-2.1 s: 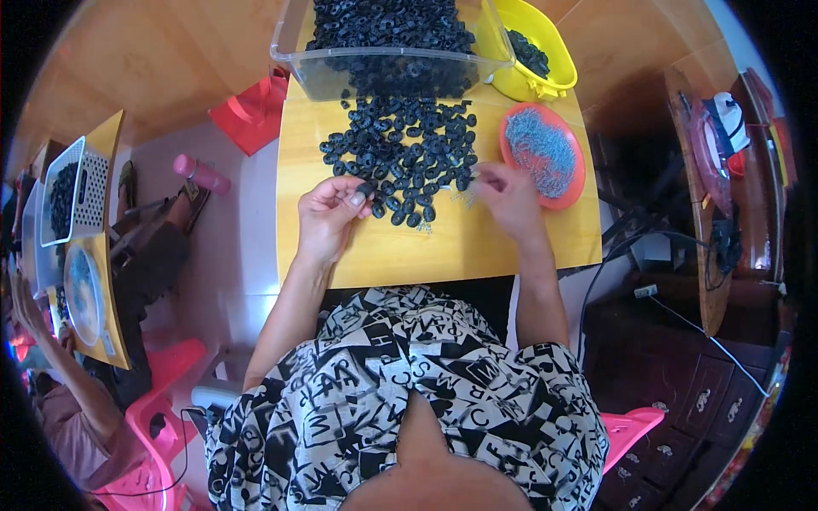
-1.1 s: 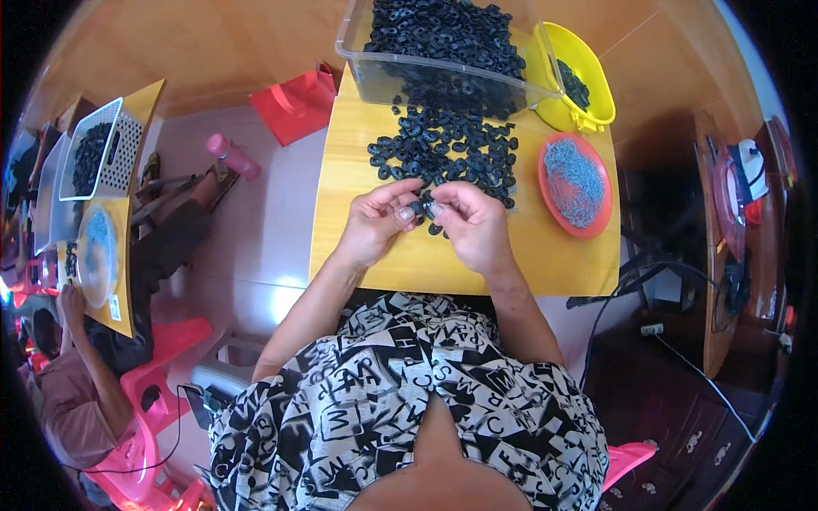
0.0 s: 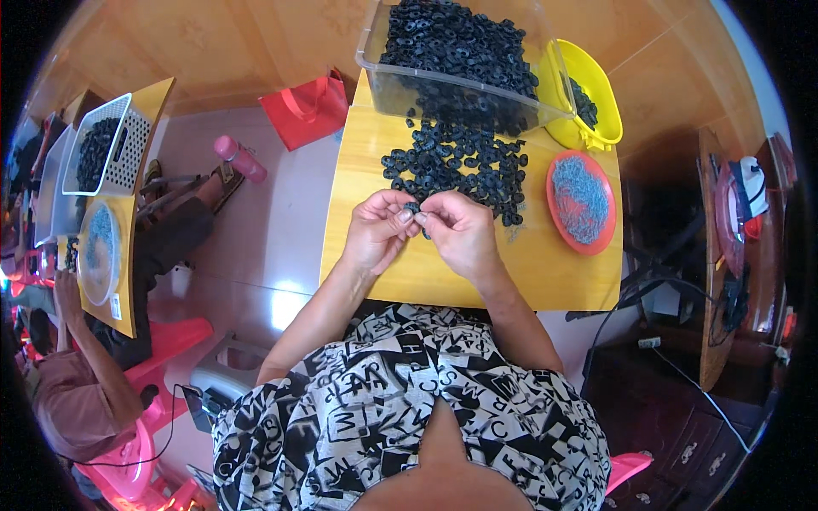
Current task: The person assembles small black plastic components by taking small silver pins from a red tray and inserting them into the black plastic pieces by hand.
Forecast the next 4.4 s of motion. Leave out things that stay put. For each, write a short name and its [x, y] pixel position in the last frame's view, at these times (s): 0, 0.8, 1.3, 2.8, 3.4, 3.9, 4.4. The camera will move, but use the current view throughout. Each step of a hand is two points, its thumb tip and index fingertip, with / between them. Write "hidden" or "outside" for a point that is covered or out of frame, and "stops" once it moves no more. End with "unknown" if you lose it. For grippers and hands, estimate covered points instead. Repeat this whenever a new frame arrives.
black oval plastic piece: [412, 208] [399, 198] [402, 197] [385, 190] [387, 191] [373, 187] [378, 188]
left hand: [405, 213]/[409, 199] [391, 203]/[394, 192] [394, 203]/[397, 192] [374, 196]/[384, 180] [376, 196]/[386, 180] [361, 190]/[373, 174] [364, 193]/[378, 177]
right hand: [421, 214]/[425, 210] [409, 143]/[409, 138] [415, 143]/[409, 137] [508, 205]/[509, 194] [468, 223]/[466, 215] [458, 205]/[451, 190] [473, 167]/[466, 154]

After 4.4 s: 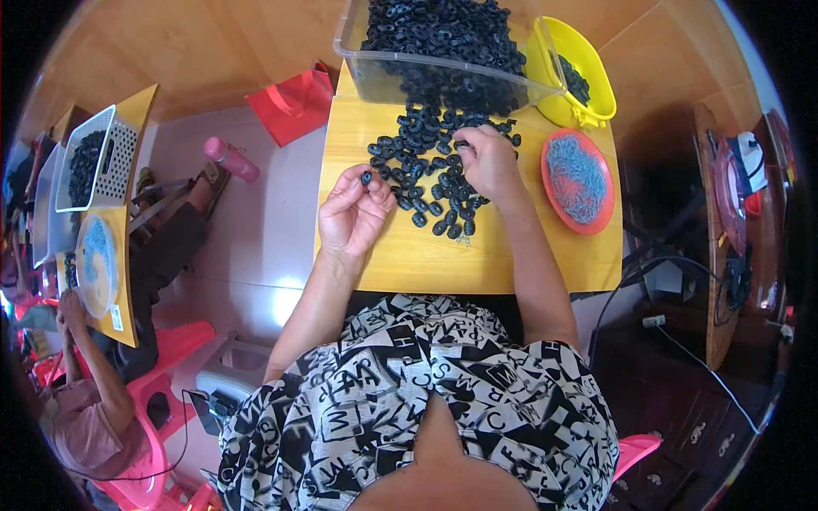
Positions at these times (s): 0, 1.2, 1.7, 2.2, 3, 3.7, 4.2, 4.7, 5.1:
black oval plastic piece: [366, 178] [369, 178] [394, 187] [405, 191] [403, 196] [430, 188] hidden hidden hidden
left hand: [352, 183]/[365, 166] [357, 183]/[368, 168] [385, 193]/[392, 174] [395, 195]/[402, 180] [402, 198]/[406, 188] [413, 203]/[412, 178] outside/[638, 487] [474, 354]/[500, 331] [404, 194]/[408, 179]
right hand: [463, 150]/[455, 137] [424, 166]/[417, 161] [424, 168]/[421, 158] [417, 192]/[413, 186] [414, 199]/[415, 197] [448, 191]/[447, 191] [587, 132]/[590, 127] [559, 189]/[558, 174] [561, 189]/[563, 176]

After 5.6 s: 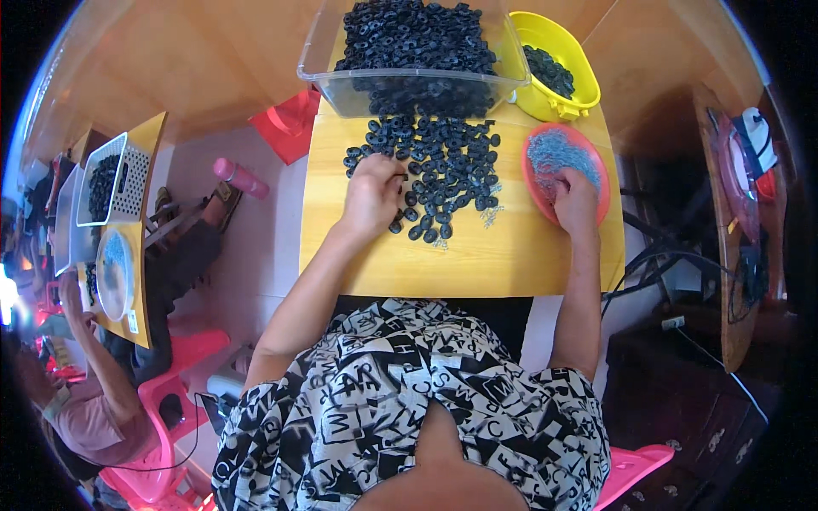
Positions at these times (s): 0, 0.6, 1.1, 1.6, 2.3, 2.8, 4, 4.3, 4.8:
black oval plastic piece: hidden [379, 213] [393, 213] [397, 217] [407, 224] [393, 223] [414, 221] [394, 219] [367, 214]
small silver pin: hidden hidden [440, 197] [408, 217] [409, 222] hidden hidden hidden hidden
left hand: [396, 178]/[401, 173] [379, 215]/[379, 200] [389, 215]/[389, 203] [394, 221]/[394, 209] [401, 224]/[402, 217] [388, 224]/[389, 214] [415, 224]/[419, 209] [385, 222]/[393, 209] [358, 218]/[364, 207]
right hand: [560, 182]/[558, 174] [559, 173]/[559, 168] [450, 194]/[448, 185] [414, 217]/[413, 211] [419, 224]/[417, 218] [473, 200]/[475, 193] [435, 227]/[437, 224] [544, 185]/[544, 179] [454, 156]/[449, 144]

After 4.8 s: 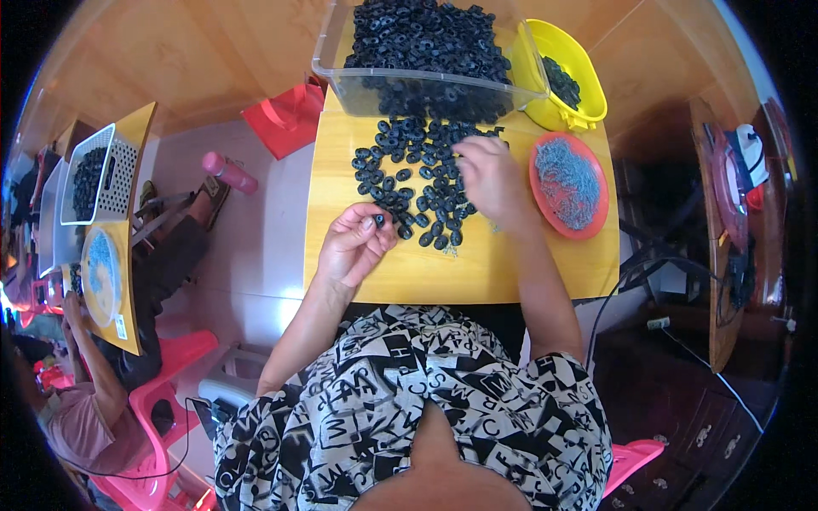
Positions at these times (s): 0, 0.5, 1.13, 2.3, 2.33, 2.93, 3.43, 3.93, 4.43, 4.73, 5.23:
black oval plastic piece: [378, 220] [382, 222] [382, 221] [395, 226] [395, 227] [400, 228] [404, 232] [404, 242] [584, 90] hidden hidden
small black plastic insert: hidden hidden hidden [423, 215] [422, 217] [408, 225] [412, 231] hidden hidden hidden hidden
left hand: [369, 223]/[375, 212] [372, 225]/[381, 214] [372, 224]/[381, 213] [387, 230]/[395, 218] [388, 230]/[395, 218] [397, 232]/[401, 221] [398, 235]/[403, 225] [401, 244]/[406, 233] [406, 240]/[407, 221] [402, 235]/[402, 224] [406, 170]/[412, 155]
right hand: [465, 161]/[461, 149] [432, 157]/[416, 136] [405, 140]/[392, 122] [430, 216]/[421, 208] [430, 216]/[421, 208] [410, 226]/[410, 223] [416, 230]/[410, 230] [408, 240]/[409, 239] [586, 91]/[582, 92] [577, 160]/[582, 145] [558, 198]/[553, 188]

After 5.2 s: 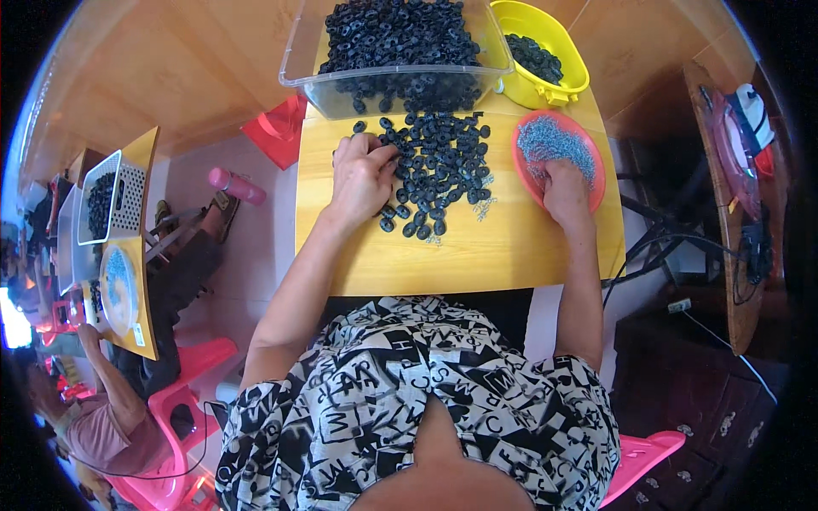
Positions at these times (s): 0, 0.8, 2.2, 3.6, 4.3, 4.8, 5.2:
black oval plastic piece: hidden [358, 173] [386, 238] [373, 224] [378, 222] [382, 226] [382, 228]
left hand: [387, 165]/[391, 150] [358, 177]/[360, 161] [388, 244]/[387, 225] [366, 228]/[370, 211] [370, 226]/[372, 212] [381, 227]/[378, 222] [380, 231]/[376, 225]
right hand: [551, 178]/[545, 169] [560, 171]/[555, 166] [396, 232]/[402, 224] [384, 223]/[376, 217] [390, 219]/[390, 215] [390, 224]/[391, 221] [386, 226]/[389, 226]

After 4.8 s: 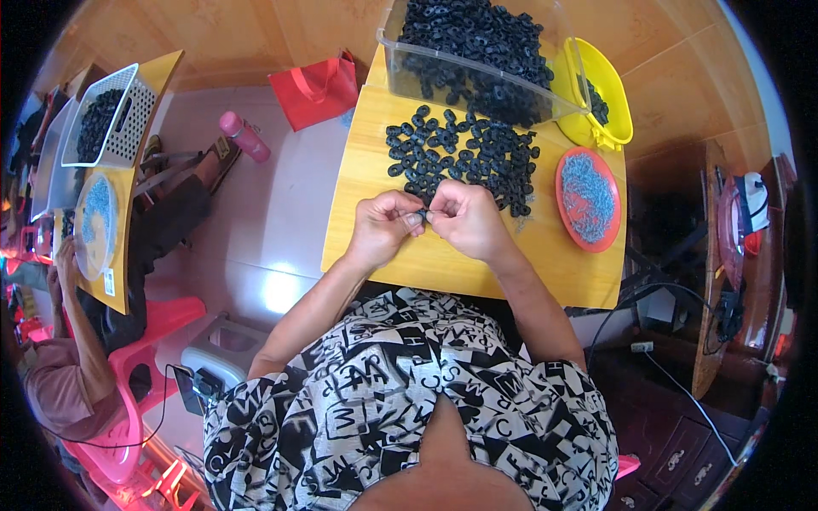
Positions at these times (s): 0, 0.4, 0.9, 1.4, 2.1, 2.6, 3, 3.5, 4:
black oval plastic piece: [422, 216] [423, 219] [456, 207] hidden hidden hidden hidden hidden hidden
black oval plastic piece: hidden hidden hidden hidden hidden hidden [439, 202] [443, 226] [421, 208]
small silver pin: hidden hidden hidden hidden hidden hidden [491, 210] [451, 225] hidden
left hand: [419, 217]/[420, 211] [418, 220]/[418, 214] [430, 230]/[432, 202] outside [459, 269]/[469, 259] [433, 144]/[441, 131] [438, 203]/[445, 192] [441, 231]/[445, 220] [418, 210]/[424, 199]
right hand: [430, 215]/[432, 213] [431, 217]/[433, 218] [476, 207]/[475, 206] [610, 156]/[606, 156] [575, 205]/[577, 199] [573, 206]/[570, 203] [499, 208]/[497, 202] [454, 226]/[456, 221] [464, 143]/[462, 138]

